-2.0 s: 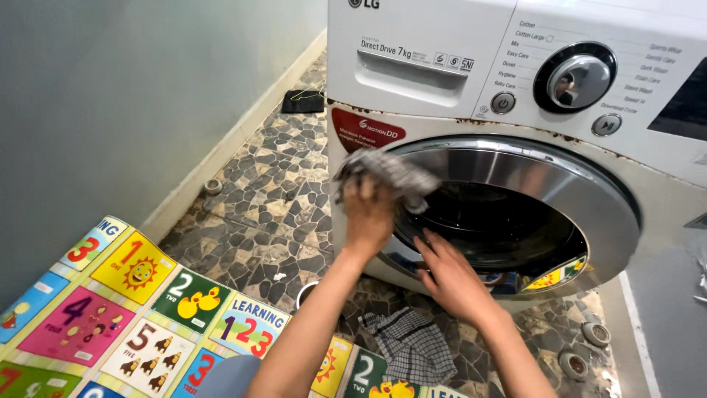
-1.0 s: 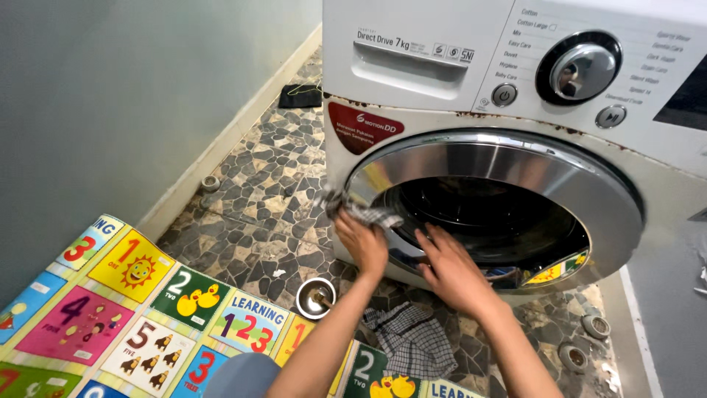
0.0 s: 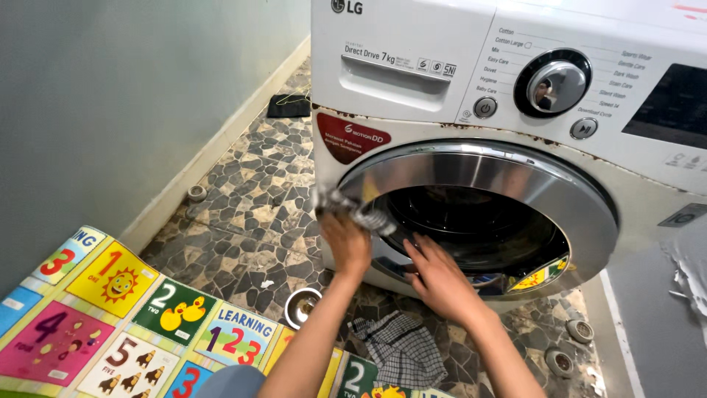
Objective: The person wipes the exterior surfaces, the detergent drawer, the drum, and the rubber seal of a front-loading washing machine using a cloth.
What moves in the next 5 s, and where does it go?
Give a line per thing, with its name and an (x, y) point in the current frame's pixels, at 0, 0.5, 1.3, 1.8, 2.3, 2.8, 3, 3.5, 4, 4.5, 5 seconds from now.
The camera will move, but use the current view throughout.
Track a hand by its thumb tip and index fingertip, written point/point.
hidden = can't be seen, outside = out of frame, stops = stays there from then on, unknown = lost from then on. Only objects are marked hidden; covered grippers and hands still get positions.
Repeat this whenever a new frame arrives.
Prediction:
grey checkered cloth: (348, 208) (389, 155) (371, 246) (355, 163) (338, 134) (359, 159) (337, 130) (365, 137) (405, 142) (396, 122) (314, 138)
left hand: (362, 225)/(340, 203) (391, 188)/(394, 160) (382, 255)/(347, 249) (380, 202)/(353, 166) (366, 160)/(331, 134) (386, 190)/(360, 154) (366, 159)/(334, 129) (382, 173)/(361, 137) (408, 187)/(407, 141) (405, 171)/(392, 125) (336, 152)/(311, 134)
right hand: (412, 276)/(409, 239) (414, 275)/(412, 237) (416, 278)/(415, 240) (418, 278)/(418, 239) (432, 280)/(431, 240) (430, 281)/(430, 241) (422, 279)/(423, 237) (419, 278)/(419, 238) (414, 280)/(411, 238) stops

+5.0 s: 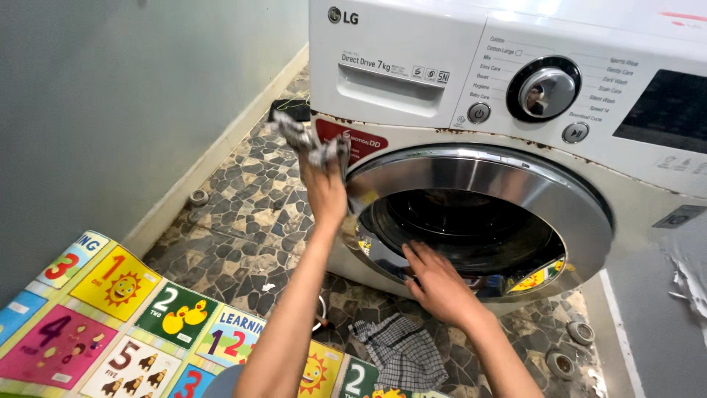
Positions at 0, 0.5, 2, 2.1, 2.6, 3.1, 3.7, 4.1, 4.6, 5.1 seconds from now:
grey checkered cloth: (314, 145) (331, 152) (309, 188) (307, 209) (341, 242) (383, 157) (413, 132) (344, 149) (370, 177) (374, 169)
left hand: (336, 158)/(311, 140) (355, 178)/(328, 155) (322, 193)/(321, 195) (321, 211)/(330, 212) (341, 226)/(361, 221) (403, 197)/(381, 158) (430, 178)/(421, 138) (370, 176)/(355, 146) (392, 208)/(390, 190) (393, 200)/(377, 170)

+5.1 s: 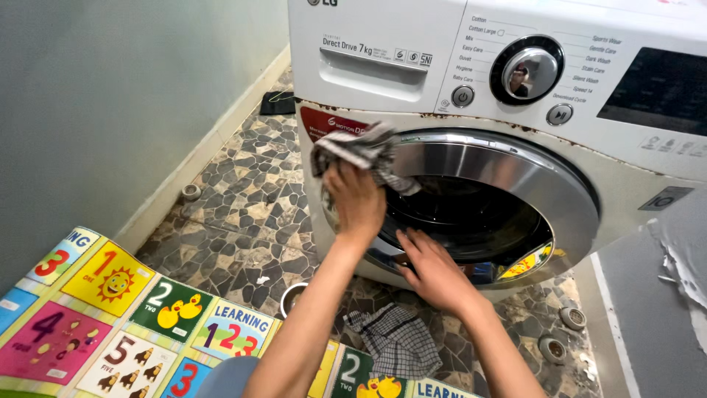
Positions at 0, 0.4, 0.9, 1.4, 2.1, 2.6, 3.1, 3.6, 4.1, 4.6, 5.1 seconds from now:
grey checkered cloth: (358, 155) (343, 167) (335, 200) (348, 158) (471, 132) (422, 132) (430, 130) (557, 170) (335, 177) (345, 227) (346, 160)
left hand: (378, 186)/(360, 156) (367, 195)/(338, 170) (361, 219)/(322, 198) (371, 191)/(340, 160) (479, 169)/(498, 142) (423, 168)/(430, 143) (432, 169)/(433, 142) (545, 208)/(586, 185) (353, 198)/(329, 177) (361, 230)/(322, 224) (368, 191)/(338, 159)
right hand: (403, 270)/(401, 231) (407, 270)/(403, 231) (411, 276)/(406, 236) (415, 277)/(412, 237) (458, 261)/(465, 220) (446, 260)/(451, 220) (461, 263)/(469, 222) (456, 257)/(461, 228) (459, 262)/(465, 223) (434, 253)/(438, 213) (430, 255)/(433, 214)

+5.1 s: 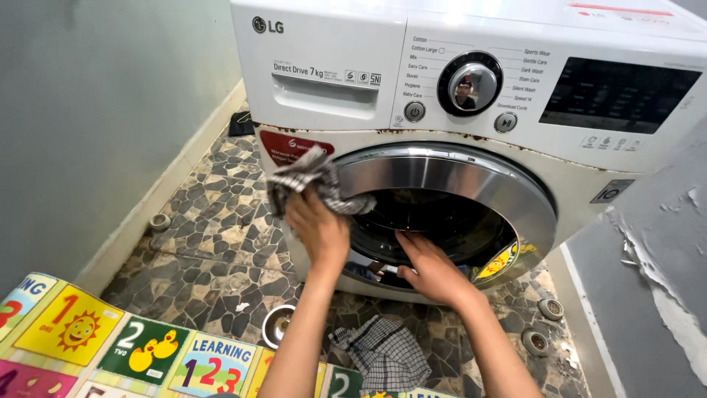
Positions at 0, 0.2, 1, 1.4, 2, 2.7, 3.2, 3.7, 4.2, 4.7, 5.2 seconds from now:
grey checkered cloth: (310, 184) (300, 222) (324, 182) (300, 236) (333, 153) (282, 147) (254, 156) (293, 180) (336, 143) (272, 193) (260, 163)
left hand: (336, 212)/(302, 184) (328, 234)/(283, 224) (353, 216)/(334, 183) (317, 237)/(291, 230) (355, 183)/(340, 153) (314, 160)/(293, 137) (291, 166)/(255, 149) (313, 196)/(313, 181) (365, 169)/(350, 141) (301, 208)/(276, 181) (271, 186)/(258, 172)
right hand: (400, 271)/(401, 229) (399, 271)/(401, 230) (399, 275)/(396, 237) (400, 276)/(399, 238) (400, 274)/(398, 235) (399, 276)/(397, 236) (396, 276)/(393, 237) (395, 277)/(390, 240) (394, 278)/(390, 242) (394, 277)/(389, 242) (398, 277)/(395, 244)

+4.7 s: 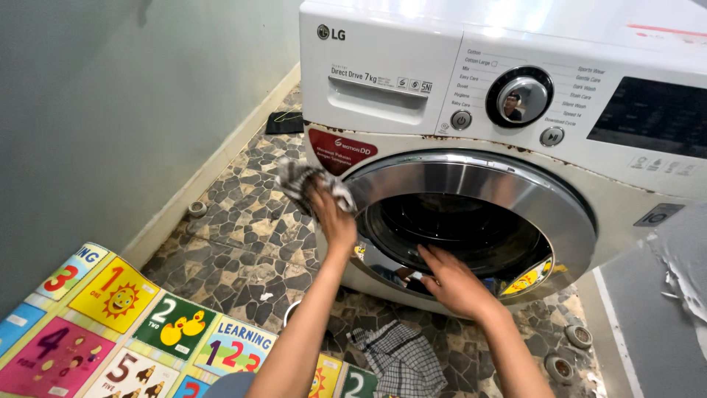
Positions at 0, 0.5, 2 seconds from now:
grey checkered cloth: (313, 186) (302, 157) (332, 260)
left hand: (338, 203)/(317, 175) (310, 180)/(299, 166) (333, 240)/(353, 233)

